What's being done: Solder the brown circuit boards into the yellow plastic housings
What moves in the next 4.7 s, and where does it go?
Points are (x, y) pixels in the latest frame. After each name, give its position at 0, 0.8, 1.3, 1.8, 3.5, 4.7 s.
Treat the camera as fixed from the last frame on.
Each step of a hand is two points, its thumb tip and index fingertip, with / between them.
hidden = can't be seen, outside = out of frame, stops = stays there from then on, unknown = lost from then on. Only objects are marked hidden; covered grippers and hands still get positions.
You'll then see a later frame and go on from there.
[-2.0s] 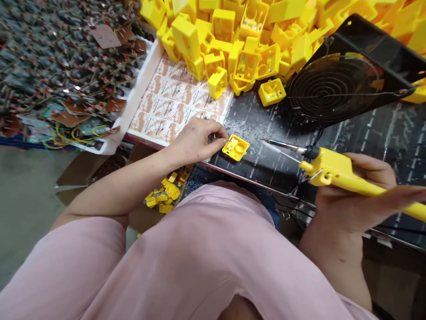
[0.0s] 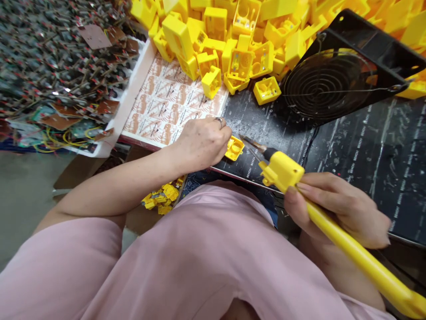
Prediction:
yellow soldering gun: (283, 172) (283, 173) (285, 168) (274, 181) (271, 171) (293, 161)
left hand: (223, 137)/(220, 139) (223, 137)/(219, 138) (222, 138)/(221, 139) (218, 148)/(219, 150) (219, 149)/(217, 145) (218, 149)/(219, 142)
right hand: (278, 183)/(288, 191) (280, 184)/(290, 191) (282, 178)/(310, 157) (281, 197)/(284, 189) (273, 184)/(277, 188) (293, 172)/(320, 156)

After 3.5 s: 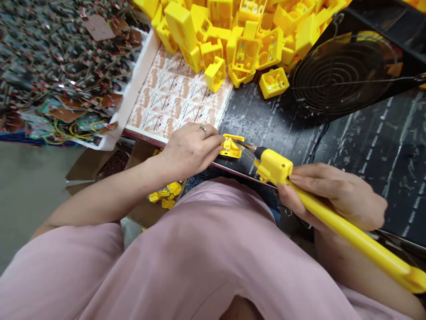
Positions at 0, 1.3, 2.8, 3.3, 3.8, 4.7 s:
yellow soldering gun: (274, 168) (299, 159) (318, 135) (255, 103) (275, 120) (295, 126)
yellow plastic housing: (232, 146) (232, 146) (232, 146) (236, 133) (251, 152) (272, 159)
yellow plastic housing: (215, 74) (215, 74) (231, 119) (214, 130) (251, 146) (251, 146)
yellow plastic housing: hidden hidden hidden hidden (210, 128) (229, 136)
left hand: (221, 145)/(220, 141) (220, 144)/(222, 137) (218, 125)/(239, 100) (218, 140)/(222, 118) (212, 129)/(217, 117) (220, 153)/(232, 126)
right hand: (276, 182)/(280, 187) (297, 170)/(328, 154) (283, 165)/(284, 150) (238, 143)/(235, 126) (231, 162)/(242, 136) (256, 166)/(263, 138)

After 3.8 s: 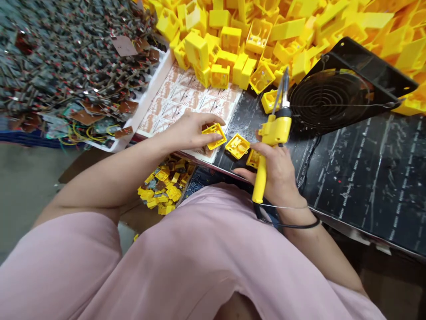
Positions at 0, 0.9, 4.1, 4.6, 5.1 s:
yellow soldering gun: (275, 132) (292, 138) hidden hidden hidden
yellow plastic housing: (254, 159) (272, 166) (277, 167) stops
yellow plastic housing: (214, 136) (227, 145) (231, 151) stops
left hand: (218, 137)/(222, 127) (225, 159)/(235, 135) unknown
right hand: (235, 168)/(246, 144) (258, 172)/(264, 147) outside unknown

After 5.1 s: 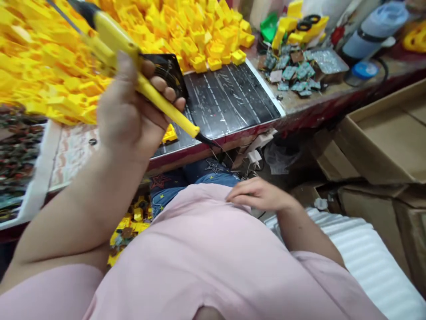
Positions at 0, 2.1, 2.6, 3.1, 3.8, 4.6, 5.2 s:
yellow soldering gun: (114, 43) (128, 117) (175, 103) (147, 136) (149, 127) (154, 128) (159, 126)
yellow plastic housing: (169, 133) (150, 138) (153, 130) stops
left hand: (113, 37)/(156, 67) (123, 151)/(131, 154) (125, 149)/(132, 153) (127, 147)/(132, 153) (126, 145)/(130, 154) (113, 155)/(117, 154) (114, 147)/(122, 150)
right hand: (232, 197)/(226, 197) (129, 153)/(124, 141) (179, 79)/(168, 94) (151, 144)/(151, 139) (158, 135)/(146, 127) (165, 132)/(148, 114) (168, 128)/(153, 111)

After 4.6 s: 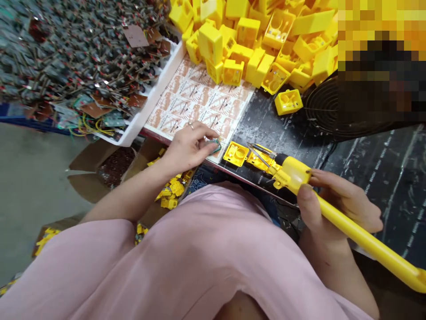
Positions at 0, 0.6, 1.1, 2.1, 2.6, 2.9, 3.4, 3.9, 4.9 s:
yellow soldering gun: (292, 175) (301, 181) (284, 189) (296, 192) (296, 170) (297, 159) (297, 142) (292, 142) (279, 143)
yellow plastic housing: (282, 166) (282, 166) (282, 166) (282, 166) (282, 166) (282, 166) (273, 165) (272, 162) (261, 165)
yellow plastic housing: (258, 159) (258, 159) (258, 159) (258, 159) (258, 159) (258, 159) (256, 159) (258, 154) (244, 157)
left hand: (213, 143)/(214, 139) (222, 137)/(222, 139) (219, 155)/(218, 157) (221, 154)/(218, 156) (222, 152)/(227, 141) (224, 165)/(239, 145) (137, 110)/(138, 93) unknown
right hand: (295, 184)/(315, 170) (305, 187)/(331, 178) (286, 199)/(297, 191) (285, 202)/(298, 204) unknown

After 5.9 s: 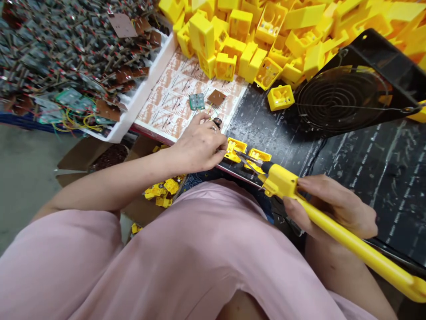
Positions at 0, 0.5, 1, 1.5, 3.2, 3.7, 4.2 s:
yellow soldering gun: (280, 182) (265, 180) (286, 184) hidden (299, 166) (294, 149) (312, 160)
left hand: (223, 146)/(219, 151) (223, 145)/(219, 150) (226, 146)/(220, 148) (220, 152)/(224, 142) (223, 140)/(222, 142) unknown
right hand: (280, 192)/(294, 184) (266, 193)/(276, 199) (287, 203)/(289, 203) unknown

